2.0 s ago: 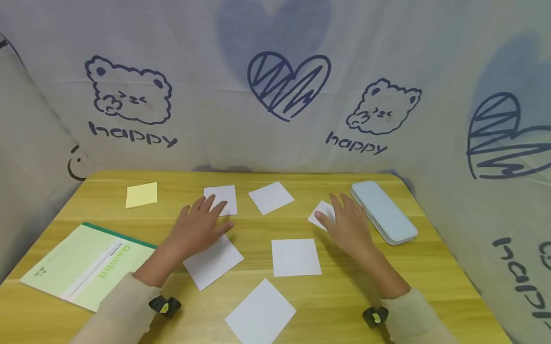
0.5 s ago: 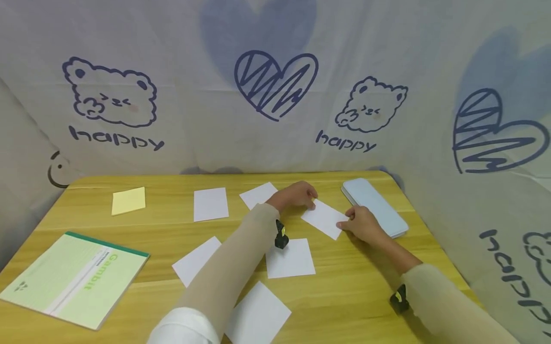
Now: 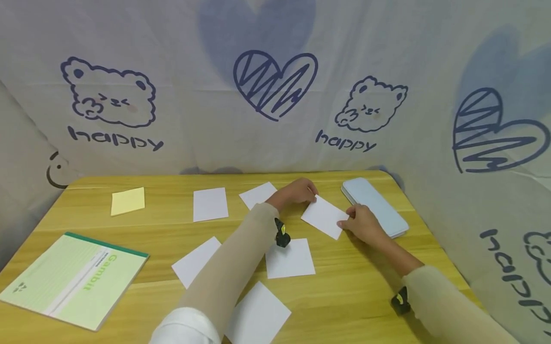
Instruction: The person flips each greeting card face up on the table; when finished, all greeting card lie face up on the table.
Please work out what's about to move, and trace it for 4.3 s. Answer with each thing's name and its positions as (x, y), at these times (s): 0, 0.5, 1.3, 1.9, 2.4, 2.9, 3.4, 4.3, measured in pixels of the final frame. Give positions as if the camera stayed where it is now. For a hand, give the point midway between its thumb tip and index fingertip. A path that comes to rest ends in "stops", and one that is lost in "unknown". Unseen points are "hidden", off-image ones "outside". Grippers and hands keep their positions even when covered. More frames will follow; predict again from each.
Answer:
greeting card with pink carnations: (325, 218) (316, 212) (258, 241) (261, 248) (267, 207) (262, 213) (273, 218) (313, 210)
left hand: (312, 197) (302, 190) (242, 211) (240, 213) (237, 206) (235, 205) (249, 204) (292, 193)
right hand: (337, 214) (332, 205) (284, 229) (283, 228) (295, 204) (287, 201) (289, 196) (322, 193)

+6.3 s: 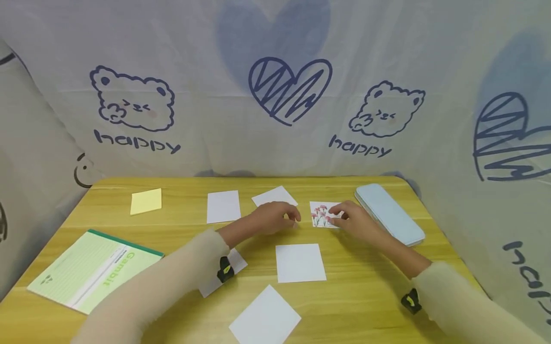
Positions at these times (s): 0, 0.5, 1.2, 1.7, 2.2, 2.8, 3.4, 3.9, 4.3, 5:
greeting card with sunflowers: (300, 263) (300, 263) (300, 265) (298, 253) (280, 241) (266, 243) (275, 234) (280, 212) (282, 225) (329, 255)
left hand: (295, 220) (274, 247) (281, 247) (282, 230) (264, 219) (253, 215) (252, 211) (254, 215) (258, 216) (304, 236)
right hand: (325, 215) (306, 248) (308, 251) (310, 235) (301, 225) (290, 227) (298, 219) (306, 205) (296, 205) (337, 231)

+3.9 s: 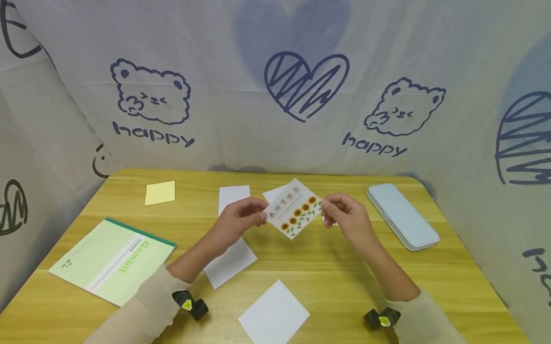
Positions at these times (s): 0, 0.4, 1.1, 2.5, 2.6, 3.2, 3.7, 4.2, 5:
greeting card with sunflowers: (293, 208) (294, 221) (341, 253) (347, 249) stops
greeting card with red calligraphy 桃李满天下: (274, 194) (274, 194) (274, 194) (274, 194) (274, 194) (286, 198) stops
left hand: (265, 210) (270, 212) (315, 233) (314, 219) (306, 215) (270, 193) (271, 193) (271, 194) (270, 188)
right hand: (318, 202) (308, 202) (349, 230) (351, 215) (343, 210) (298, 190) (291, 187) (293, 192) (295, 187)

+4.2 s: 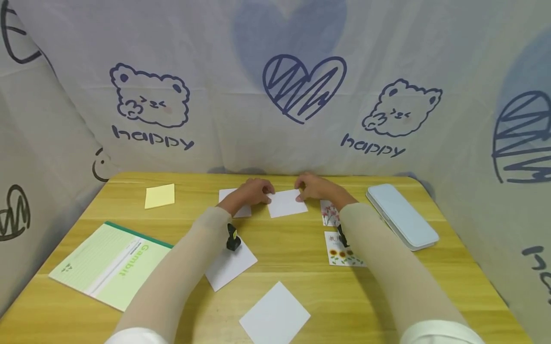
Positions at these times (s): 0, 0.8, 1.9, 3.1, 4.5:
greeting card with red calligraphy 桃李满天下: (287, 203) (287, 202) (288, 240) (292, 211) (292, 216)
left hand: (271, 195) (269, 190) (266, 218) (266, 210) (276, 199)
right hand: (293, 193) (295, 188) (304, 221) (313, 201) (303, 200)

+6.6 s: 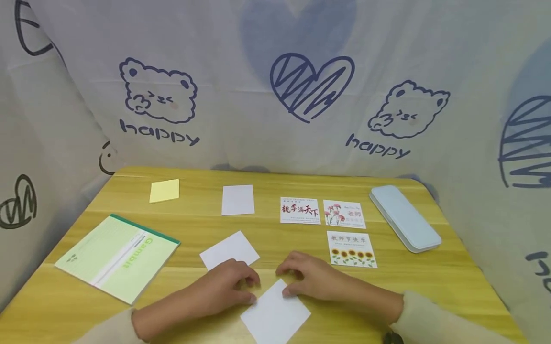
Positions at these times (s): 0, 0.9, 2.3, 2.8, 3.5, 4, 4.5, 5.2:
greeting card with red calligraphy 师恩难忘: (275, 313) (273, 307) (272, 303) (274, 297) (277, 254) (281, 244) (288, 238) (289, 212)
left hand: (257, 285) (250, 287) (254, 284) (256, 278) (261, 229) (267, 215) (267, 212) (263, 209)
right hand: (277, 277) (278, 274) (279, 278) (280, 272) (295, 233) (302, 229) (305, 223) (312, 209)

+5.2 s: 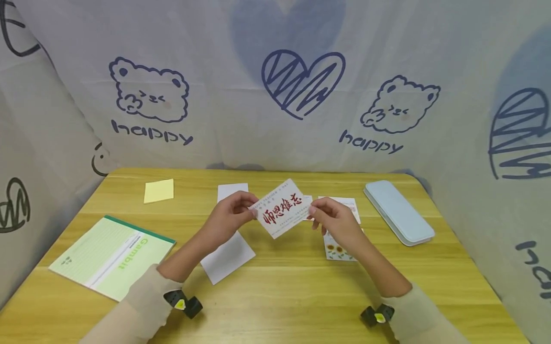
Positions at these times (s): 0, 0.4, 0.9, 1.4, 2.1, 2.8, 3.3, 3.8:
greeting card with red calligraphy 师恩难忘: (282, 208) (292, 235) (294, 240) (299, 241) (290, 243) stops
left hand: (257, 207) (270, 220) (277, 221) (281, 225) (244, 193) (221, 187) stops
right hand: (307, 206) (300, 208) (306, 222) (308, 225) (272, 196) (242, 186) stops

